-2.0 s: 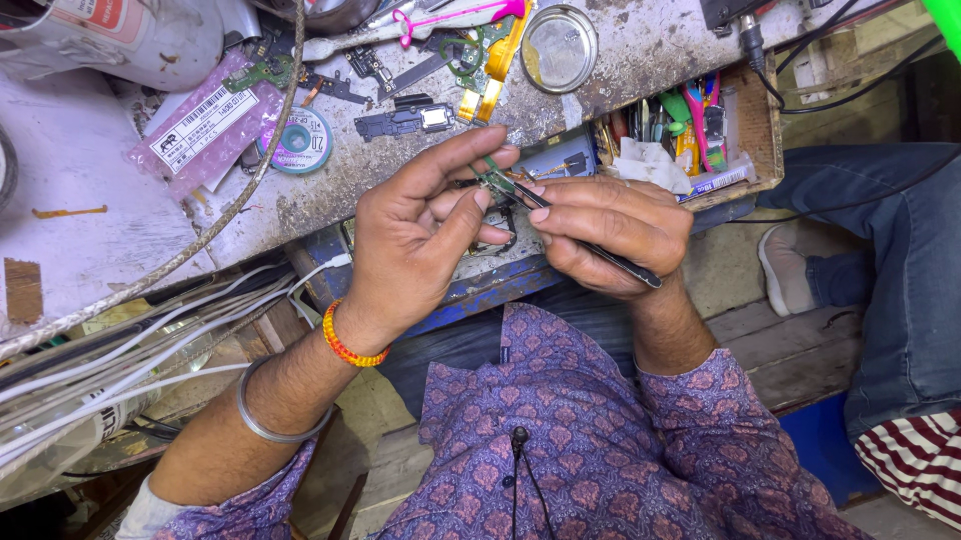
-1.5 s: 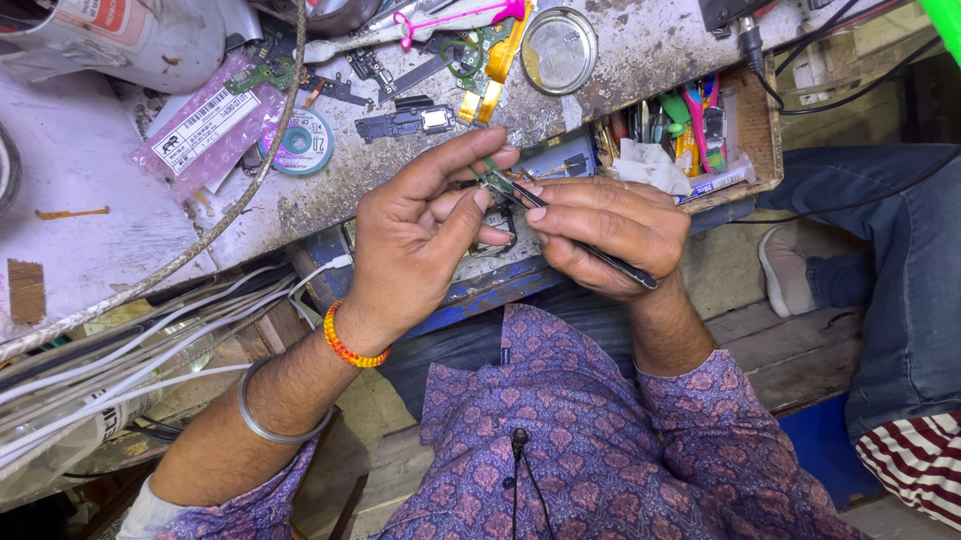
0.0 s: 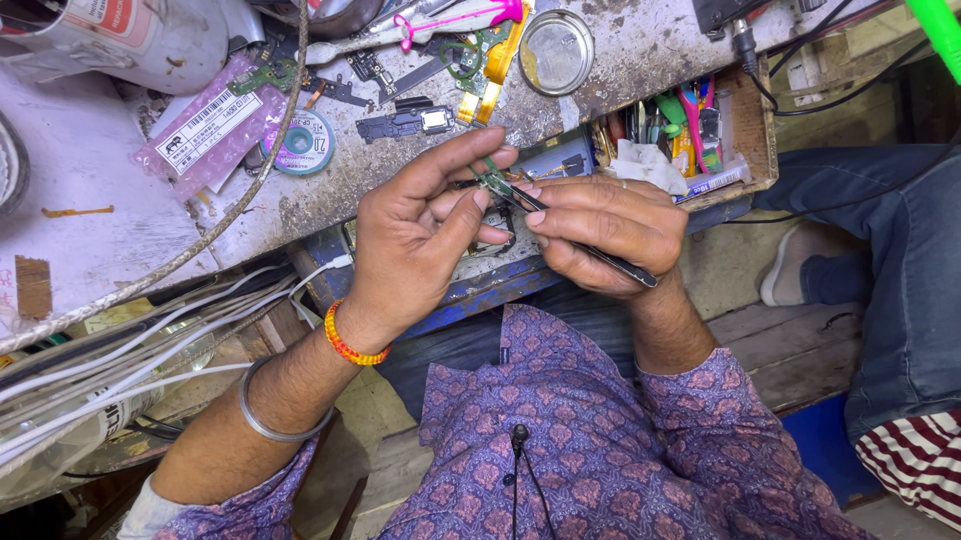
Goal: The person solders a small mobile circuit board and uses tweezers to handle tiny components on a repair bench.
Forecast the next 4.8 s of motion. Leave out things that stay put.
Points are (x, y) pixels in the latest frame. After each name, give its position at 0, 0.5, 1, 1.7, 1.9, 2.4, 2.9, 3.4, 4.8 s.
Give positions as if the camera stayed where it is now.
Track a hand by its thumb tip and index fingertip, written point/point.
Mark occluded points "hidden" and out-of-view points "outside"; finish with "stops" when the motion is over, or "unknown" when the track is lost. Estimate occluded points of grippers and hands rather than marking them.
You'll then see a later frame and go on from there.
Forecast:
small green circuit board: (497, 180) (496, 181) (495, 182) (495, 183) (494, 183) (496, 181) (496, 188) (503, 199) (536, 221)
black metal tweezers: (580, 237) (578, 239) (579, 239) (577, 240) (575, 240) (578, 238) (661, 186) (624, 208) (671, 252)
left hand: (483, 196)/(492, 131) (484, 197)/(492, 132) (482, 196)/(490, 132) (485, 198)/(493, 134) (483, 198)/(492, 135) (483, 198)/(491, 134) (480, 198)/(494, 140) (506, 220)/(514, 183) (529, 205)/(538, 198)
right hand: (540, 230)/(541, 212) (539, 234)/(542, 213) (540, 233)/(542, 212) (538, 232)/(536, 214) (537, 230)/(538, 214) (542, 235)/(545, 212) (627, 192)/(649, 164) (587, 208)/(582, 199) (633, 270)/(640, 233)

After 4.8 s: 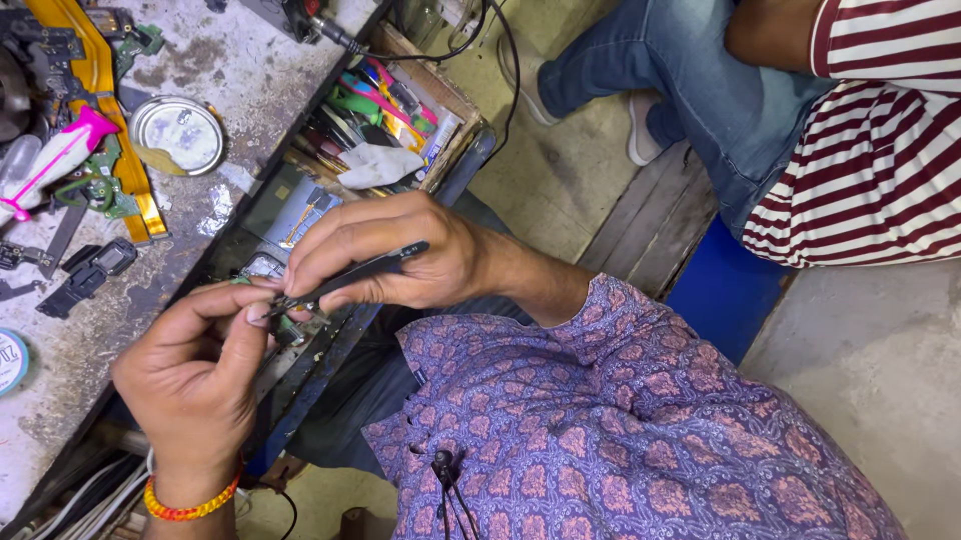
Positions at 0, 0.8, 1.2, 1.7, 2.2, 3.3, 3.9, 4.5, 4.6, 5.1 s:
small green circuit board: (275, 307) (256, 311) (237, 290) (214, 311) (212, 307) (232, 304) (235, 303) (223, 306) stops
black metal tweezers: (350, 276) (372, 271) (410, 230) (328, 300) (324, 308) (336, 244) (302, 223) (296, 233) stops
left hand: (256, 302)/(260, 290) (226, 310)/(245, 296) (228, 309)/(196, 256) (216, 328)/(156, 278) (215, 324)/(166, 275) (229, 316)/(204, 273) (234, 318)/(204, 268) (223, 317)/(189, 269) stops
right hand: (330, 312)/(302, 286) (362, 292)/(356, 281) (382, 261)/(395, 217) (281, 317)/(264, 293) (273, 317)/(246, 304) (294, 263)/(300, 220) (254, 276)/(258, 260) (244, 279)/(248, 268) stops

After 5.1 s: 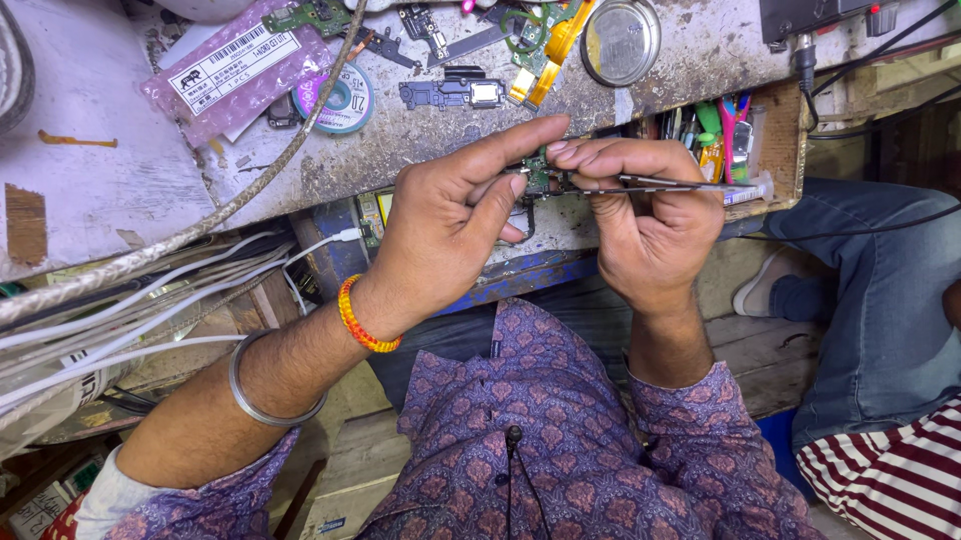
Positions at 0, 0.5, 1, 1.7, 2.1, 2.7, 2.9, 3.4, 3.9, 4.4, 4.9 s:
small green circuit board: (536, 174) (537, 174) (538, 174) (538, 177) (538, 178) (549, 169) (547, 181) (546, 179) (545, 194) (556, 201) (545, 195)
black metal tweezers: (670, 185) (669, 187) (670, 186) (661, 188) (655, 193) (750, 244) (707, 169) (666, 166) stops
green-handled soldering iron: outside outside outside outside outside outside outside outside (924, 218) (852, 195) (780, 132)
left hand: (520, 181)/(555, 119) (521, 183)/(553, 119) (524, 183)/(553, 117) (525, 183)/(554, 118) (524, 183)/(555, 121) (527, 181)/(559, 117) (525, 184)/(557, 120) (524, 184)/(555, 126) (528, 185)/(552, 131) (545, 197)/(575, 146) (536, 195)/(568, 129)
right hand: (583, 170)/(595, 163) (589, 172)/(600, 162) (590, 172)/(600, 162) (583, 172)/(594, 167) (587, 168)/(594, 168) (762, 275)/(765, 239) (720, 209)/(732, 186) (954, 126)/outside outside/(951, 226) (841, 184)/(830, 153) (740, 101)/(762, 82)

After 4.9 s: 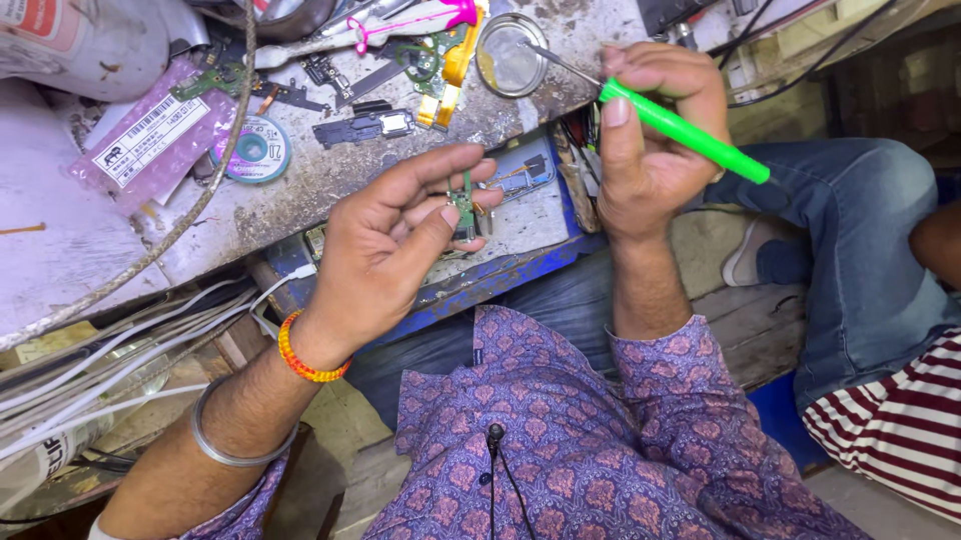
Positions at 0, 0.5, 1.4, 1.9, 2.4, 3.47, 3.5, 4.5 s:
green-handled soldering iron: (655, 116) (625, 123) (658, 119) (631, 123) (625, 125) (680, 126) (666, 136) (564, 210)
right hand: (615, 95)/(634, 74) (582, 105)/(602, 91) (620, 101)/(644, 80) (588, 104)/(607, 91) (584, 105)/(603, 92) (668, 142)/(671, 113) (660, 154)/(661, 123) (532, 212)/(546, 199)

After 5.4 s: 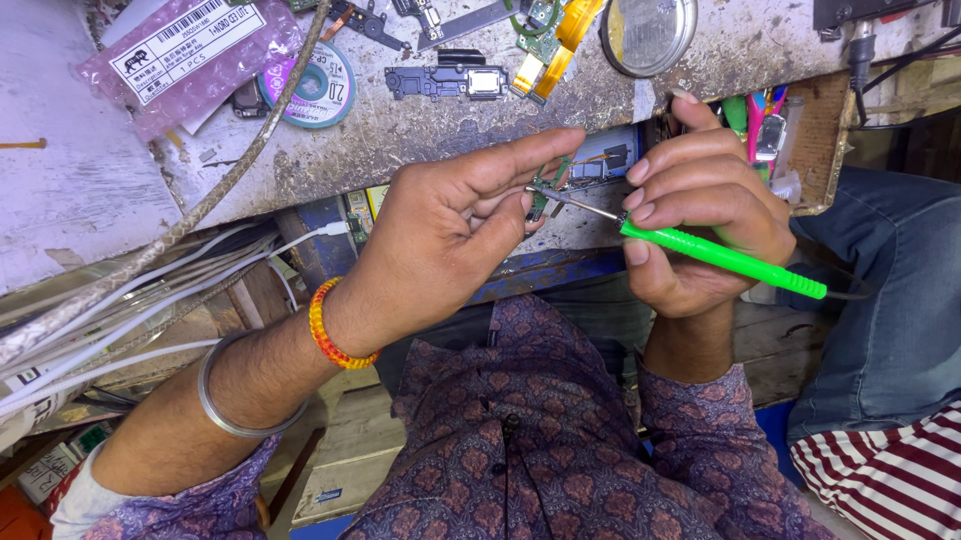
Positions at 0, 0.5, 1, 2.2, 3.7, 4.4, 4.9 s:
small green circuit board: (545, 193) (546, 193) (544, 194) (545, 194) (570, 152) (572, 144) (592, 152)
green-handled soldering iron: (683, 245) (687, 245) (691, 246) (689, 246) hidden hidden outside
left hand: (526, 203)/(573, 133) (525, 204)/(572, 134) (524, 204)/(574, 137) (525, 203)/(568, 134) (560, 154)/(601, 77) (559, 151)/(600, 73) (581, 157)/(624, 84)

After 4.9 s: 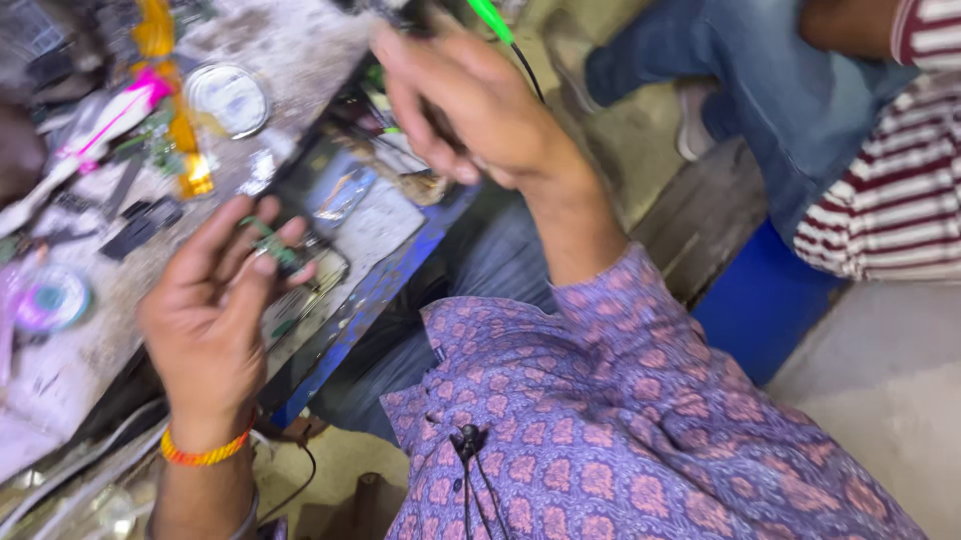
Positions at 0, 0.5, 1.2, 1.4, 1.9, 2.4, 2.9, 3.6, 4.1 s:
small green circuit board: (275, 246) (305, 236) (263, 273) (260, 270) (257, 266) (253, 261) (269, 259) (303, 269) (335, 303)
green-handled soldering iron: (483, 9) (516, 24) outside outside hidden hidden hidden hidden hidden
left hand: (266, 257)/(246, 200) (291, 246)/(282, 184) (252, 284)/(233, 232) (251, 282)/(233, 228) unknown
right hand: (405, 50)/(425, 137) (544, 86)/(494, 80) (554, 56)/(548, 17) (543, 36)/outside outside outside (352, 199)/(332, 128) (330, 304)/(264, 233) (358, 330)/(302, 268)

